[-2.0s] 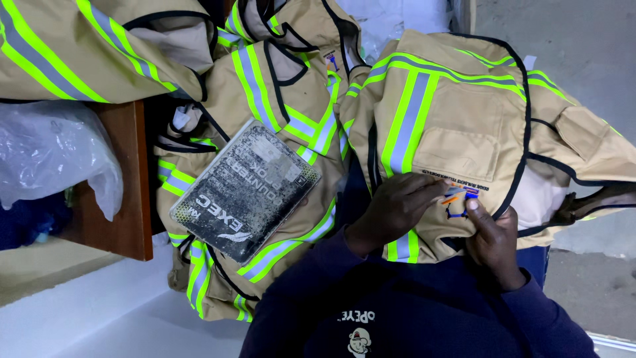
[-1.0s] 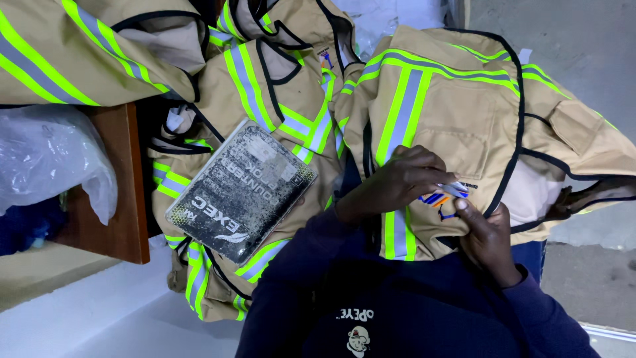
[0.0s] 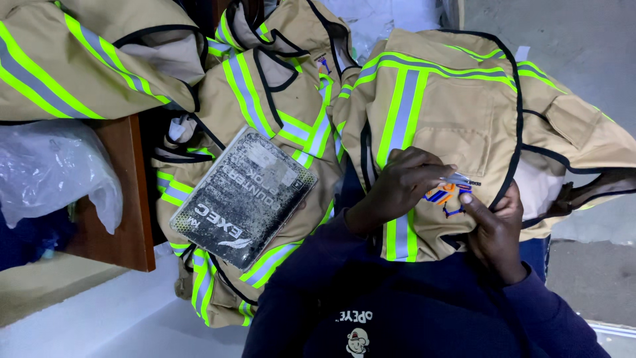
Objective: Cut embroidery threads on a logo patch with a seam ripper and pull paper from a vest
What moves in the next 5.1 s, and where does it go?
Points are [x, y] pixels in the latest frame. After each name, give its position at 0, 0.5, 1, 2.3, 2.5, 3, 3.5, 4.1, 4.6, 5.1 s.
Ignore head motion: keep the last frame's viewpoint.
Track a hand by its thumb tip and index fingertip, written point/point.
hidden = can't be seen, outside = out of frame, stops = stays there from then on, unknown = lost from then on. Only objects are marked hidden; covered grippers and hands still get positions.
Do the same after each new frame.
small metal seam ripper: [451, 178] [451, 181] [445, 183] [457, 200] [457, 199] [457, 195] [458, 196] [456, 194] [451, 193] [448, 192]
left hand: [441, 185]/[456, 175] [444, 186]/[457, 179] [440, 197]/[443, 176] [463, 212]/[458, 198] [464, 213]/[458, 199] [460, 212]/[457, 200] [466, 212]/[459, 194] [460, 210]/[456, 197] [454, 209]/[448, 194] [453, 207]/[444, 194]
right hand: [465, 203]/[485, 177] [463, 203]/[482, 174] [464, 201]/[488, 177] [465, 199]/[488, 188] [465, 198]/[489, 186] [466, 201]/[489, 191] stops

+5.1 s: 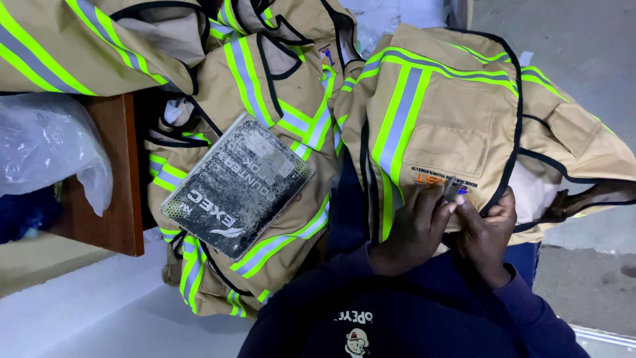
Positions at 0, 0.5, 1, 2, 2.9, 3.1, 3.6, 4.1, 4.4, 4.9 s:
small metal seam ripper: [450, 193] [459, 198] [447, 200] [452, 190] [455, 186] [452, 183] [449, 180] [454, 185] [436, 180] [453, 178]
left hand: [455, 208]/[446, 195] [461, 212]/[458, 199] [445, 211]/[447, 199] [441, 193]/[457, 187] [439, 191]/[456, 186] [439, 187]/[454, 182] [442, 186]/[456, 179] [452, 190]/[460, 186] [435, 186]/[440, 184] [450, 184]/[458, 177]
right hand: [461, 200]/[487, 196] [478, 199]/[487, 192] [487, 194]/[490, 187] [477, 200]/[473, 183] [473, 202]/[480, 183] [474, 199]/[478, 182] [473, 201]/[479, 183] [478, 198]/[486, 187] [476, 198]/[482, 187] [475, 194]/[483, 182]

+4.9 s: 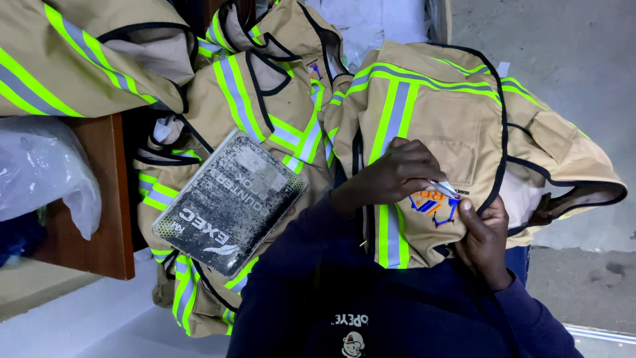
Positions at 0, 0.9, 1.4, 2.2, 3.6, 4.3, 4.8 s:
small metal seam ripper: [442, 187] [434, 196] [435, 198] [435, 201] [443, 197] [400, 186] [427, 215]
left hand: [439, 193]/[447, 186] [431, 205]/[439, 194] [429, 206]/[436, 198] [431, 207]/[436, 202] [434, 205]/[441, 196] [408, 199]/[413, 180] [433, 231]/[428, 213]
right hand: [464, 202]/[471, 190] [474, 202]/[475, 195] [472, 203]/[470, 199] [473, 203]/[473, 196] [470, 200]/[470, 195] [473, 206]/[467, 197] [451, 219]/[452, 202]

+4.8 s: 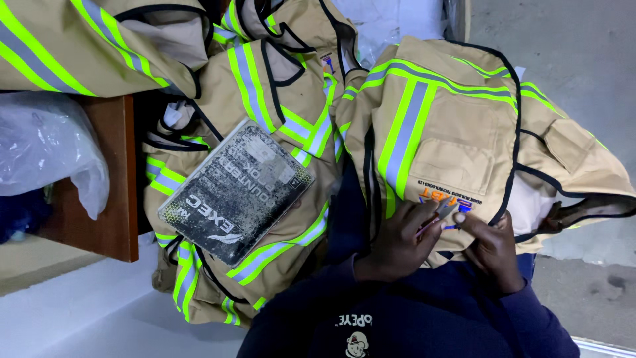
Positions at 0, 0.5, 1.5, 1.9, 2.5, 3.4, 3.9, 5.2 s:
small metal seam ripper: [439, 213] [439, 210] [440, 207] [441, 207] [441, 203] [437, 200] [442, 211] [455, 211]
left hand: [444, 230]/[440, 211] [444, 224]/[439, 211] [445, 224]/[439, 210] [444, 223]/[440, 209] [443, 222]/[440, 212] [438, 217]/[436, 203] [450, 225]/[443, 211] [453, 227]/[454, 214]
right hand: [463, 219]/[465, 202] [455, 223]/[462, 204] [455, 222]/[463, 204] [457, 220]/[463, 202] [455, 221]/[461, 201] [450, 217]/[456, 194] stops

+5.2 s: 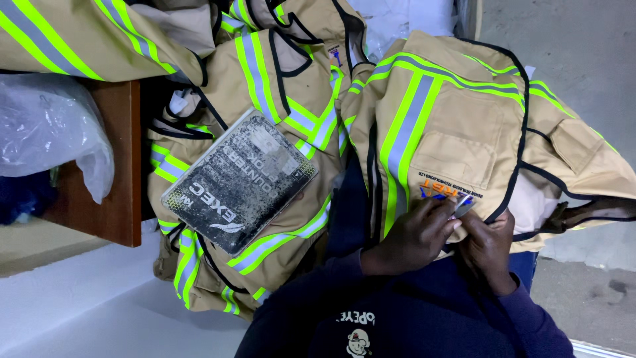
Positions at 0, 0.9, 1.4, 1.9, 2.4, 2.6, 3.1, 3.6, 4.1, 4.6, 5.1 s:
small metal seam ripper: [459, 209] [457, 207] [419, 198] [418, 199] [420, 199] [421, 199] [420, 198] stops
left hand: [457, 225]/[458, 212] [454, 222]/[456, 210] [423, 214]/[418, 196] [421, 214]/[421, 194] [423, 217]/[420, 197] [423, 217]/[420, 198] [423, 213]/[422, 199] [426, 217]/[423, 199] [427, 216]/[423, 197] [424, 215]/[423, 200] [423, 214]/[422, 202]
right hand: [455, 211]/[469, 196] [454, 211]/[469, 197] [465, 238]/[454, 188] [464, 239]/[448, 202] [468, 242]/[453, 200] [467, 240]/[453, 190] [466, 241]/[447, 195] [470, 241]/[446, 193] [468, 241]/[451, 190] [472, 241]/[448, 190] [469, 240]/[450, 195]

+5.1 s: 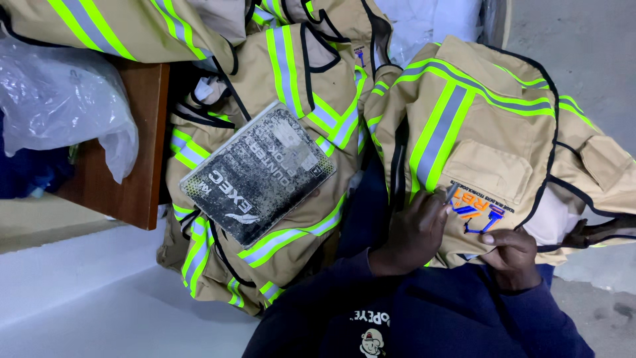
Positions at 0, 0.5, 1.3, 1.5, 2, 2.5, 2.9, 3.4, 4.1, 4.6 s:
tan safety vest with reflective stripes: [501, 161] [500, 161] [501, 163] [498, 161] [503, 163] [500, 163] [507, 161] [513, 166] [516, 167] outside
small metal seam ripper: [449, 195] [447, 193] [450, 196] [444, 193] [452, 180] [461, 165] hidden hidden [475, 228] [523, 265]
left hand: [448, 214]/[448, 203] [445, 215]/[448, 200] [450, 215]/[451, 204] [449, 212]/[444, 189] [410, 131]/[419, 97] [480, 176]/[501, 157] [472, 231]/[489, 216] [486, 258]/[515, 241] [483, 264]/[491, 252] [530, 300]/[528, 288]
right hand: [490, 245]/[472, 199] [487, 243]/[473, 205] [490, 243]/[478, 190] [484, 241]/[468, 202] [464, 253]/[462, 242] [508, 243]/[478, 233] [528, 205]/[478, 193] [556, 202]/[503, 183] [577, 166]/[617, 147] [596, 197]/[597, 179]

